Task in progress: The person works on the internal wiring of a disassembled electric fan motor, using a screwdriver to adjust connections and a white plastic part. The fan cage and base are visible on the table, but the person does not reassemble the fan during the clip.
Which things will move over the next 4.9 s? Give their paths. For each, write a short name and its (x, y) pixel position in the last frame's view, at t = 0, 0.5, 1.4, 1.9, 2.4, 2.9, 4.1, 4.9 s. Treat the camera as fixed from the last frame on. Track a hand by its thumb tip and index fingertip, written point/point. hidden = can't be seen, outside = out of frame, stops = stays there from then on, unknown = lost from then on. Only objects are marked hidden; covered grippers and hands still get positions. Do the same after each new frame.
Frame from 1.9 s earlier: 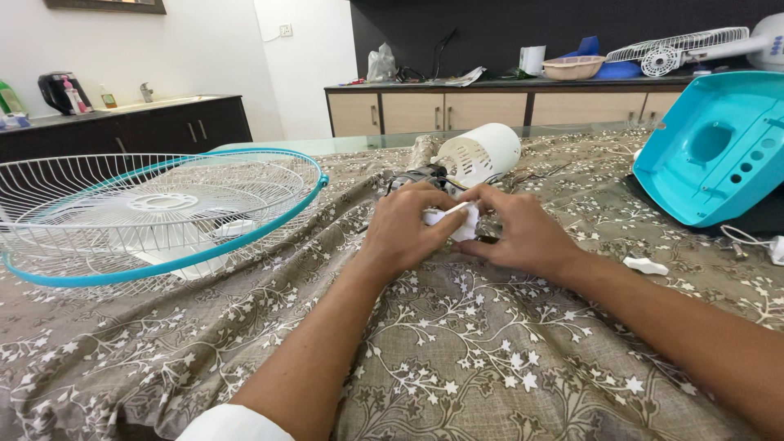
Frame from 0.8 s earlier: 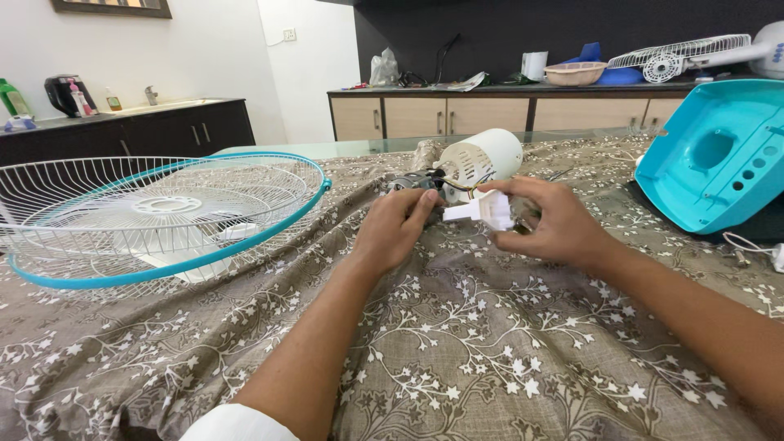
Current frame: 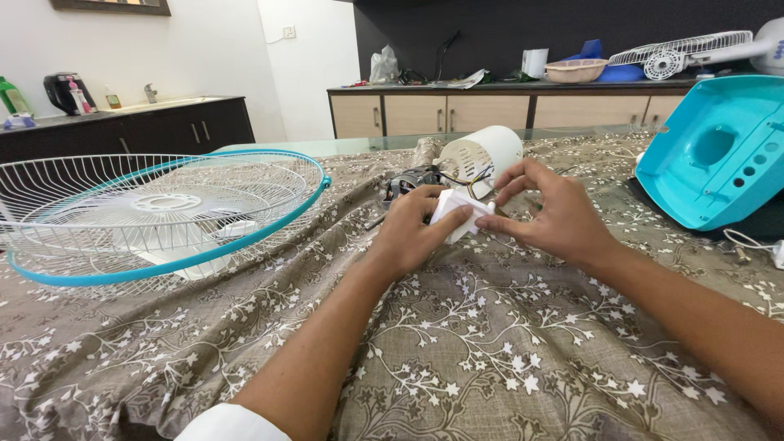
grey metal fan motor with wires: (413, 183) (413, 183) (413, 183) (413, 183) (418, 186) (420, 194) (427, 192) (429, 193)
white plastic neck bracket: (462, 212) (457, 211) (460, 216) (461, 212) (474, 214) (454, 223) (440, 246) (439, 243)
left hand: (468, 213)/(456, 217) (461, 216)/(448, 219) (457, 211)/(448, 199) (454, 200)/(450, 204) (428, 186)/(412, 192) (406, 223)/(404, 174) (459, 260)/(405, 175) (455, 251)/(404, 173)
right hand: (486, 227)/(504, 191) (474, 234)/(485, 199) (482, 219)/(486, 196) (463, 234)/(471, 193) (500, 228)/(469, 179) (478, 236)/(455, 194) (469, 263)/(450, 213) (474, 247)/(459, 227)

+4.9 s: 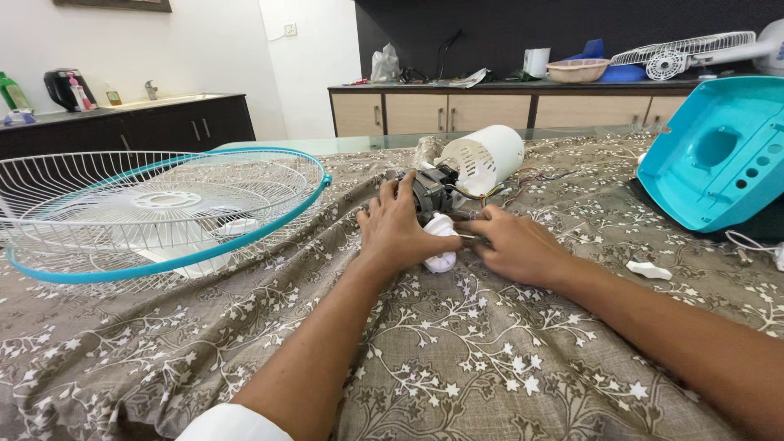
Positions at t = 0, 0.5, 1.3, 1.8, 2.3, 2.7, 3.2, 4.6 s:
green-handled screwdriver: (470, 236) (469, 231) (466, 224) (466, 225) (556, 238) (607, 180) (519, 202) (631, 185)
left hand: (456, 251)/(404, 172) (453, 251)/(406, 172) (448, 221)/(407, 176) (445, 209)/(404, 178) (434, 206)/(402, 182) (427, 202)/(395, 178) (429, 204)/(397, 173) (448, 218)/(426, 179)
right hand: (475, 247)/(459, 227) (467, 240)/(465, 209) (458, 231)/(465, 204) (456, 234)/(459, 203) (508, 197)/(505, 188) (584, 211)/(588, 205) (498, 225)/(504, 192) (620, 225)/(622, 220)

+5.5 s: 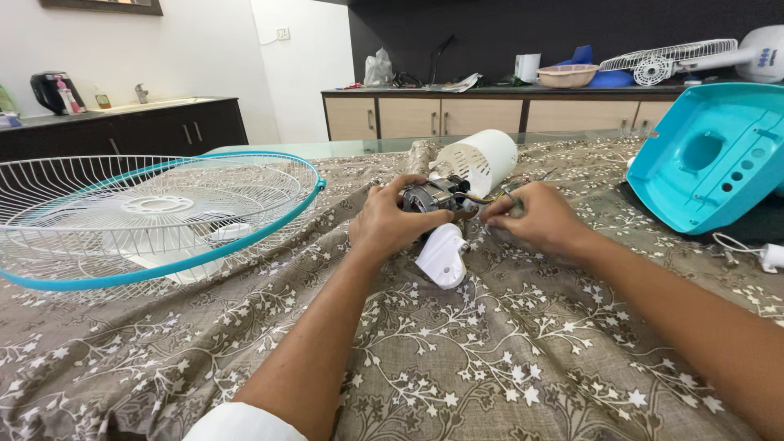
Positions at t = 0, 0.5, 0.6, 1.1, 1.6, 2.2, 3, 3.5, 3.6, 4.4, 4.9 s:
green-handled screwdriver: (512, 200) (525, 193) (525, 192) (511, 199) (505, 203) (509, 196) (506, 196) (495, 205) (496, 205) (533, 201) (526, 198)
left hand: (448, 222)/(419, 181) (447, 223)/(420, 183) (448, 223)/(419, 183) (451, 222)/(421, 179) (455, 221)/(422, 182) (451, 220)/(420, 182) (454, 208)/(421, 181) (453, 207)/(423, 183) (454, 207)/(425, 183) (430, 233)/(428, 181) (444, 222)/(422, 184)
right hand: (489, 222)/(483, 215) (488, 210)/(485, 202) (488, 211)/(485, 203) (486, 220)/(485, 212) (484, 218)/(480, 216) (484, 212)/(489, 200) (484, 213)/(485, 200) (477, 218)/(485, 200) (477, 220)/(485, 199) (497, 215)/(491, 207) (489, 218)/(493, 209)

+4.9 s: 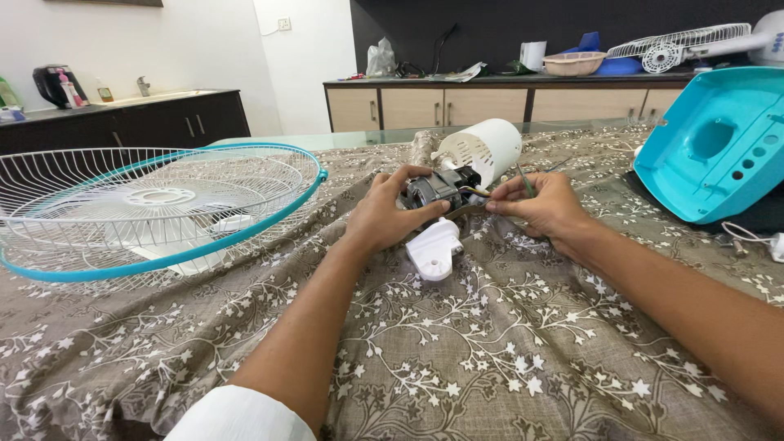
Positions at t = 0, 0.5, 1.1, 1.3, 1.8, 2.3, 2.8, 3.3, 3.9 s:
green-handled screwdriver: (529, 189) (522, 187) (519, 188) (515, 193) (518, 206) (513, 206) (513, 205) (509, 199) (511, 199)
right hand: (491, 208)/(496, 199) (488, 207)/(495, 195) (486, 207)/(491, 203) (484, 206)/(487, 204) (521, 219)/(510, 205) (514, 222)/(510, 205) (515, 220)/(513, 201) (509, 211)/(523, 201) (511, 214)/(518, 196)

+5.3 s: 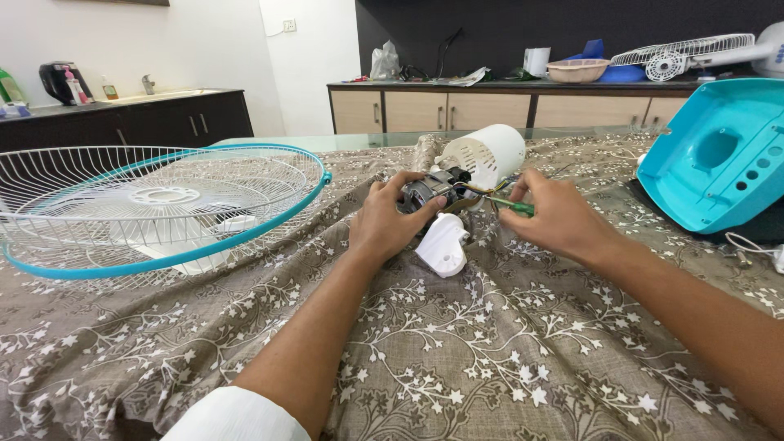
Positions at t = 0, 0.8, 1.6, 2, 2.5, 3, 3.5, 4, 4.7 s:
white plastic neck bracket: (442, 245) (442, 247) (441, 242) (443, 247) (440, 254) (436, 260) (437, 259) (438, 259) (440, 254)
green-handled screwdriver: (511, 205) (510, 204) (509, 202) (511, 201) (510, 225) (531, 180) (513, 217) (515, 211) (513, 208)
right hand: (507, 212)/(518, 202) (510, 215)/(515, 201) (507, 209)/(515, 200) (505, 201)/(513, 203) (513, 225)/(516, 236) (526, 188)/(533, 186) (520, 224)/(531, 220) (516, 221)/(528, 215) (513, 217)/(524, 210)

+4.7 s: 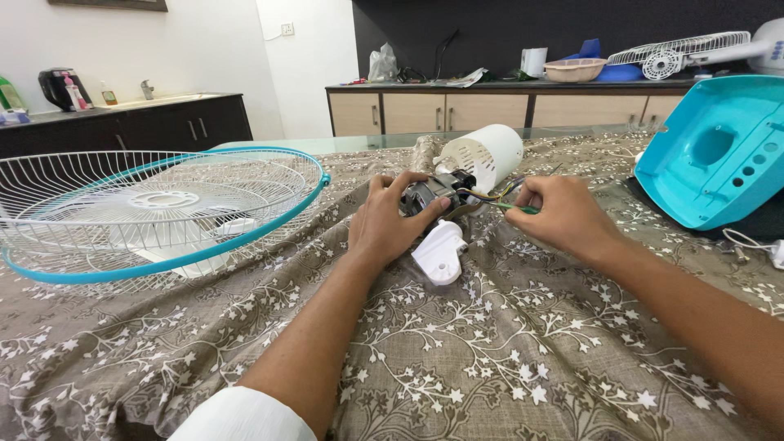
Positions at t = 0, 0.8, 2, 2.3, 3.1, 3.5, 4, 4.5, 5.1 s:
green-handled screwdriver: (511, 206) (504, 203) (504, 209) (507, 208) (512, 207) (507, 204) (495, 201) (503, 203) (512, 212)
left hand: (449, 206)/(425, 180) (442, 208)/(417, 178) (441, 212)/(417, 179) (442, 211)/(418, 177) (440, 211)/(416, 178) (441, 214)/(415, 179) (437, 208)/(413, 179) (437, 210)/(406, 170) (438, 212)/(410, 170)
right hand: (510, 215)/(521, 207) (507, 209)/(511, 205) (505, 210)/(507, 217) (506, 210)/(512, 208) (505, 214)/(515, 209) (506, 211)/(509, 202) (500, 202)/(503, 212) (500, 212)/(502, 201) (509, 220)/(513, 202)

